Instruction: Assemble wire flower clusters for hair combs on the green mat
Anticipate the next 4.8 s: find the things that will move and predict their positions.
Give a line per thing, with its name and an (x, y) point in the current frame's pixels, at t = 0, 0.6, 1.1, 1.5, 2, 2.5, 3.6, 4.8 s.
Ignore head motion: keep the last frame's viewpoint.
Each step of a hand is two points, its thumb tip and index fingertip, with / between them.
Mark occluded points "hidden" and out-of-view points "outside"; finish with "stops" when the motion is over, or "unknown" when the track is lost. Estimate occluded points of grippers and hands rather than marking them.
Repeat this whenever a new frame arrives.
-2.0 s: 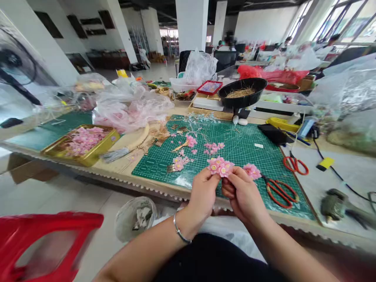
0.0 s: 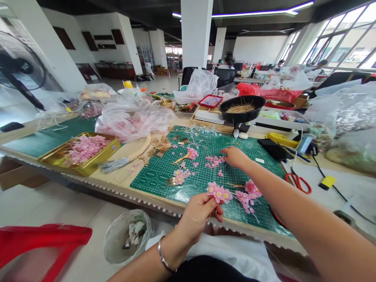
pink flower cluster with yellow centers: (219, 193) (205, 167) (223, 180) (225, 186) (234, 194) hidden (229, 196) (239, 211)
single pink bud on wire: (223, 158) (231, 167) (231, 186) hidden hidden hidden hidden hidden
left hand: (220, 197)/(221, 208) (210, 172)/(211, 175) (227, 186)/(232, 187) (231, 195)/(233, 196) (233, 204)/(233, 217) (237, 211)/(234, 223) (229, 213)/(229, 211) (236, 206)/(226, 211)
right hand: (225, 156)/(221, 154) (233, 169)/(241, 176) (231, 188)/(231, 190) (234, 193)/(234, 195) (225, 196)/(226, 177) (230, 193)/(227, 197) (228, 189)/(232, 201) (226, 218)/(226, 197)

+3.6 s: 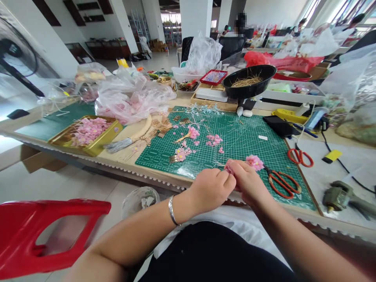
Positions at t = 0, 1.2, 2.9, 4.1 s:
pink flower cluster with yellow centers: (229, 168) (236, 180) (240, 174) (245, 178)
left hand: (227, 183)/(228, 182) (234, 175)/(224, 180) (231, 175)/(227, 179) (237, 190)/(239, 199)
right hand: (227, 162)/(231, 173) (224, 186)/(224, 167) (243, 173)/(235, 158) (237, 178)/(236, 180)

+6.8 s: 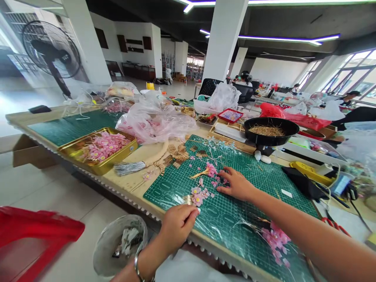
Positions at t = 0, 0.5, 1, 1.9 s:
bunch of small pink buds: (222, 180) (223, 179) (227, 174) (237, 162)
left hand: (196, 211)/(199, 215) (196, 215)/(199, 219) (204, 178)/(207, 181) (222, 161)/(224, 163)
right hand: (217, 188)/(217, 174) (220, 178)/(221, 180) (235, 169)/(233, 171) (239, 150)/(233, 159)

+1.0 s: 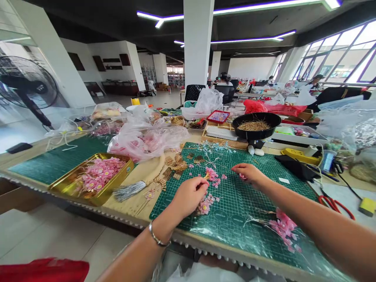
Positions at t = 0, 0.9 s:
bunch of small pink buds: (227, 175) (233, 163)
left hand: (206, 185)/(210, 187) (220, 164)/(222, 165)
right hand: (233, 168)/(232, 170) (233, 151)/(229, 160)

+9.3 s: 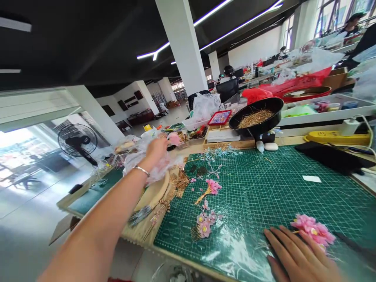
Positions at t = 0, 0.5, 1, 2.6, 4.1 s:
pink flower cluster with yellow centers: (174, 139) (154, 160) hidden hidden hidden
pink flower cluster on wire stem: (313, 230) (313, 230) (313, 230) (106, 181) (148, 172)
left hand: (168, 143)/(167, 146) (149, 166)/(149, 169) (194, 157)/(195, 157) (104, 195)/(109, 194) (152, 172)/(152, 173)

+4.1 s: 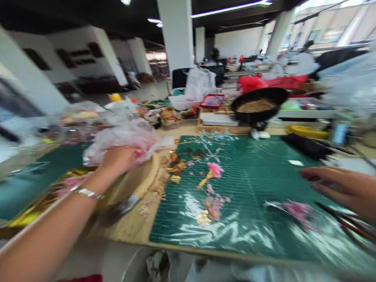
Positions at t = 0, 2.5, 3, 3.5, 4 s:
left hand: (142, 153)/(140, 155) (159, 156)/(157, 158) (127, 106)/(125, 108) (182, 140)/(181, 142) (210, 176)/(206, 179)

